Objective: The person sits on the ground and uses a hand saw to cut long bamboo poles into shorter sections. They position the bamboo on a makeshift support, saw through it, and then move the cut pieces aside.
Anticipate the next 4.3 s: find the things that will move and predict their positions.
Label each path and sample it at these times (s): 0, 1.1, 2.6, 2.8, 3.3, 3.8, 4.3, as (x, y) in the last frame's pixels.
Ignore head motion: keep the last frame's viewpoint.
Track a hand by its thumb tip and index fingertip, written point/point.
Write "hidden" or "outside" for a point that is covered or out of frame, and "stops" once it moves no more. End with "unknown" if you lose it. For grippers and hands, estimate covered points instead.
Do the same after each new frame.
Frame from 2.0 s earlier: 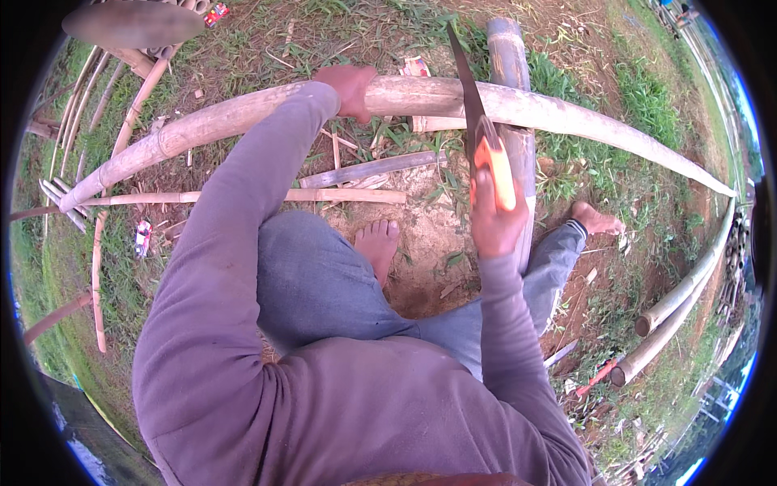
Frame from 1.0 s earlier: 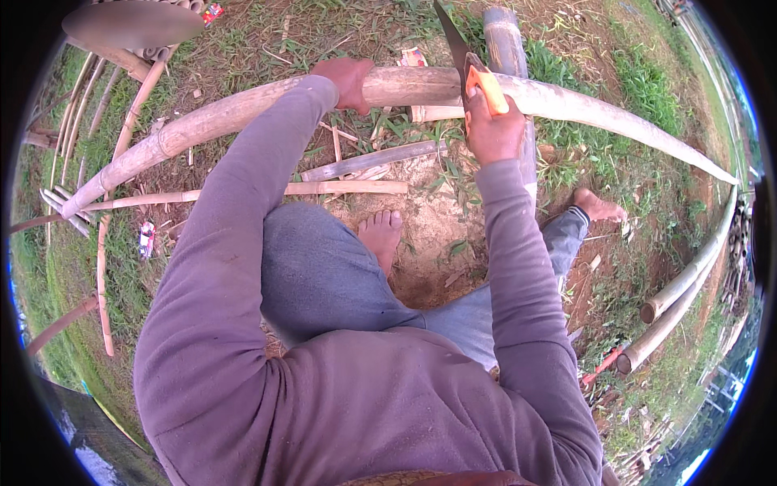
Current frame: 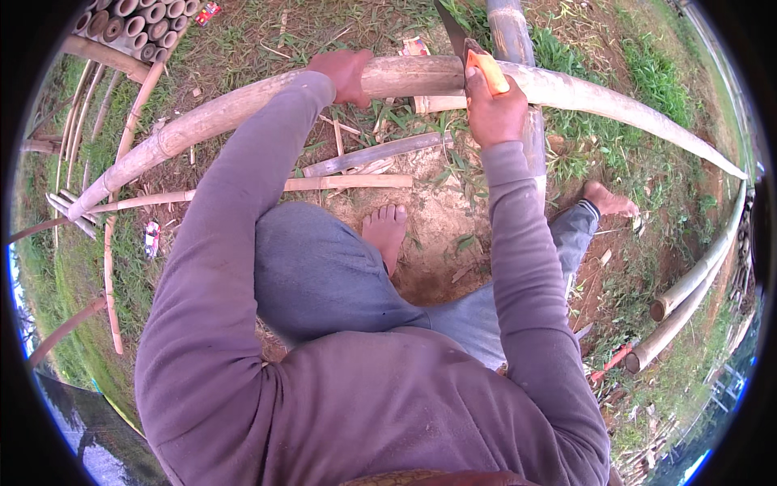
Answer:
hand saw with orange handle: (467, 51) (465, 56) (468, 88) (462, 100) (462, 96) (459, 78) (457, 74)
long mottled bamboo pole: (619, 107) (621, 107) (604, 101) (604, 92) (599, 94) (595, 93) (566, 90)
right hand: (473, 89)/(479, 95) (466, 92)/(473, 97) (474, 127)/(479, 132) (471, 153)/(478, 152) (461, 146)/(471, 151) (450, 127)/(461, 132) (451, 122)/(460, 127)

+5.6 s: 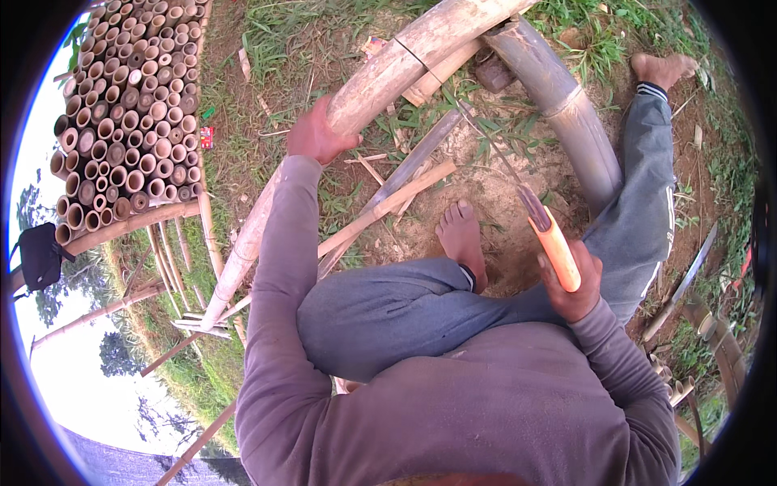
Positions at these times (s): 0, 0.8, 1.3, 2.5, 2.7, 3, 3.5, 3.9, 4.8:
hand saw with orange handle: (516, 182) (409, 45) (410, 40) (464, 110) (500, 166) (462, 113) (491, 162) stops
short thick bamboo section: (271, 194) (271, 187) (271, 186) (271, 188) (273, 188) (283, 182) (302, 254) (302, 296) (280, 297)
long mottled bamboo pole: (486, 10) (499, 2) (495, 4) outside (496, 2) outside hidden hidden hidden
left hand: (356, 143)/(332, 103) (359, 135)/(336, 95) (358, 135)/(336, 94) (354, 142)/(331, 102) (356, 141)/(333, 101) (354, 146)/(333, 105) (403, 229)/(389, 183) (279, 279)/(259, 289) (262, 358)/(256, 328)
right hand: (530, 237)/(540, 218) (443, 98)/(460, 97) (436, 93)/(453, 87) (493, 174)/(504, 161) (520, 220)/(530, 203) (496, 177)/(507, 165) (488, 155)/(490, 129) (561, 150)/(539, 126) outside

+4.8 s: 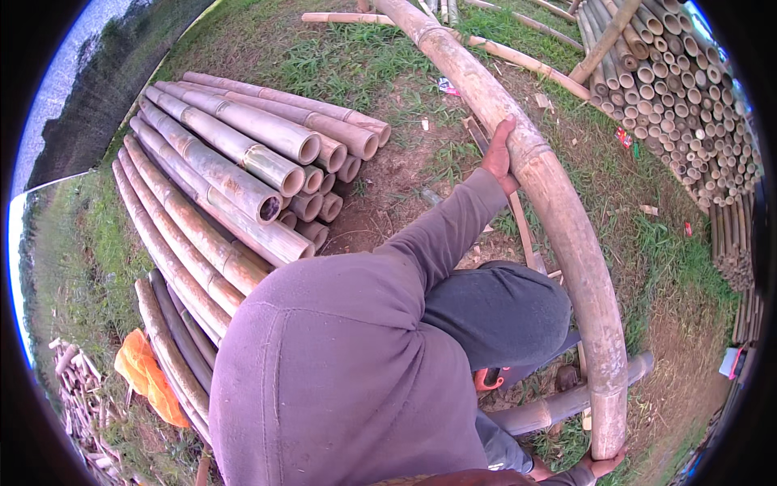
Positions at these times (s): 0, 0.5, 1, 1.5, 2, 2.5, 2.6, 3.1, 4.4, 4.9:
short thick bamboo section: (540, 170) (338, 121) (211, 204) (189, 208) hidden hidden hidden hidden hidden hidden
left hand: (509, 116)/(527, 124) (222, 75)/(243, 66) (211, 183)/(183, 197) (195, 182)/(177, 191) (582, 137)/(590, 121) (565, 362)/(574, 369) (560, 347)/(568, 353) (569, 322)/(579, 323) unknown
right hand: (626, 448)/(625, 436) (681, 337)/(670, 309) (346, 284)/(354, 227) (592, 330)/(613, 319) (485, 439)/(491, 447) (490, 435)/(497, 454) stops

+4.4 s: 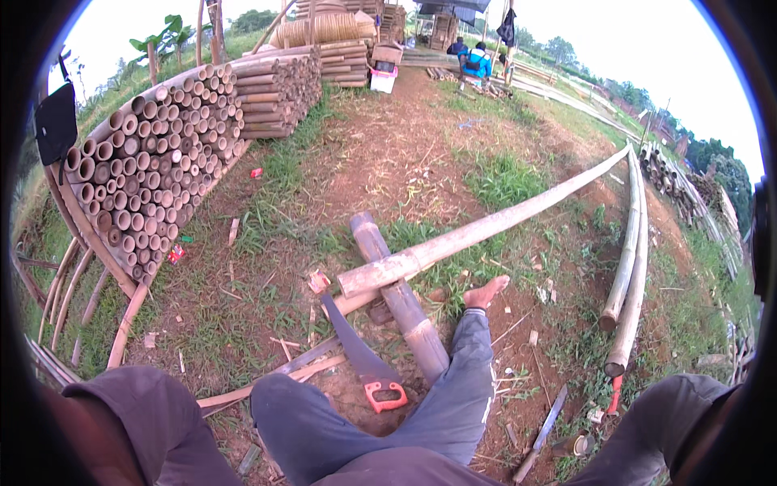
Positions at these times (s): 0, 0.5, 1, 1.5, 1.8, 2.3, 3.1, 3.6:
long mottled bamboo pole: (492, 226) (492, 226) (492, 226) (492, 226) (492, 226) (492, 226) (463, 229) (459, 232)
right hand: (628, 415)/(664, 315) (457, 222)/(465, 200) (533, 263)/(544, 219) (510, 316)/(524, 294) (440, 368)/(453, 357) (444, 370)/(455, 362) (442, 373)/(453, 364) (440, 347)/(453, 342)

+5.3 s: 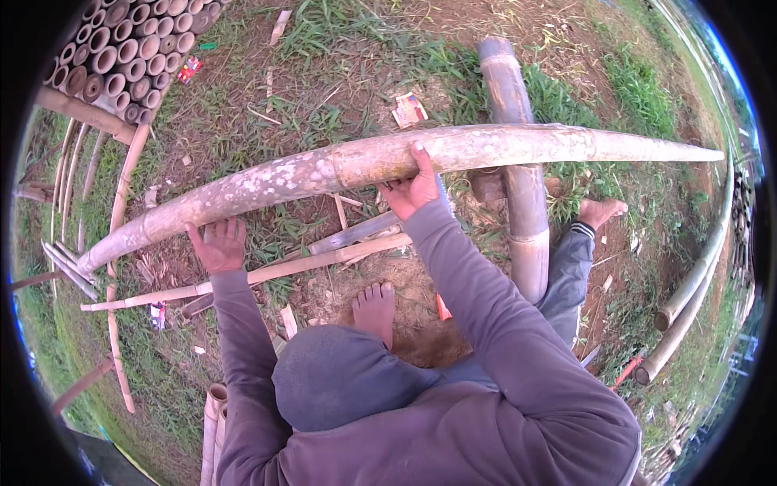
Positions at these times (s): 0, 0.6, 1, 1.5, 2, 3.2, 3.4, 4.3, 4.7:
hand saw with orange handle: (442, 304) (442, 304) (442, 304) (442, 304) (442, 304) (442, 304) (447, 236) (630, 303) (595, 210)
long mottled bamboo pole: (376, 160) (327, 150) stops
thin bamboo measuring strip: (267, 273) (251, 279) (239, 295) (216, 275) (233, 238) (313, 180) (318, 177) (326, 150) (312, 153)
left hand: (184, 227)/(209, 217) (322, 273)/(315, 255) (332, 292)/(325, 272) (360, 266)/(356, 243) (400, 229)/(389, 211) (420, 166)/(417, 142) (413, 167)/(412, 144) (397, 156)/(396, 138) (397, 157)/(397, 137)
right hand: (416, 140)/(401, 146) (433, 267)/(438, 244) (413, 279)/(410, 250) (446, 244)/(441, 217) (483, 210)/(479, 185) (491, 226)/(495, 207) (454, 306)/(454, 291) (615, 354)/(620, 332) (565, 255)/(579, 239)

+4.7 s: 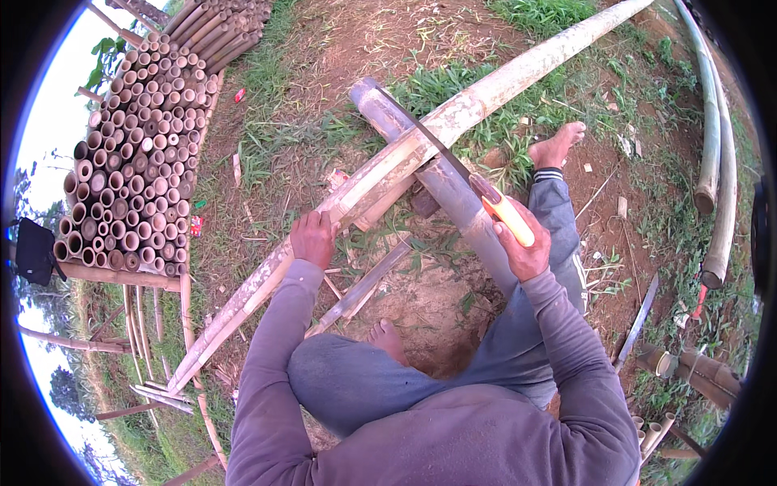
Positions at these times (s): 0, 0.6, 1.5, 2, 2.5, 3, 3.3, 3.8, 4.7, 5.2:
hand saw with orange handle: (464, 173) (456, 174) (473, 192) (477, 151) (505, 189) (440, 188) (414, 199) (409, 200) (444, 253) (433, 229)
long mottled bamboo pole: (388, 164) (388, 164) (388, 164) (388, 164) (349, 185) (302, 223) (300, 231) (303, 232) (291, 243) (285, 248)
thin bamboo measuring strip: (288, 253) (289, 262) (287, 266) (303, 300) (319, 344) stops
left hand: (336, 228)/(326, 215) (338, 229)/(328, 215) (338, 229)/(327, 216) (345, 279)/(338, 264) (351, 234)/(333, 188) (318, 260)/(301, 221) (321, 261)/(301, 224) (323, 260)/(303, 223) (321, 260)/(302, 231) (320, 260)/(302, 234)
right hand: (497, 227)/(506, 201) (492, 224)/(497, 200) (505, 236)/(511, 212) (511, 207)/(517, 184) (536, 255)/(546, 233) (476, 249)/(489, 220) (439, 250)/(453, 224) (441, 249)/(451, 222) (475, 309)/(484, 276) (472, 290)/(479, 261)

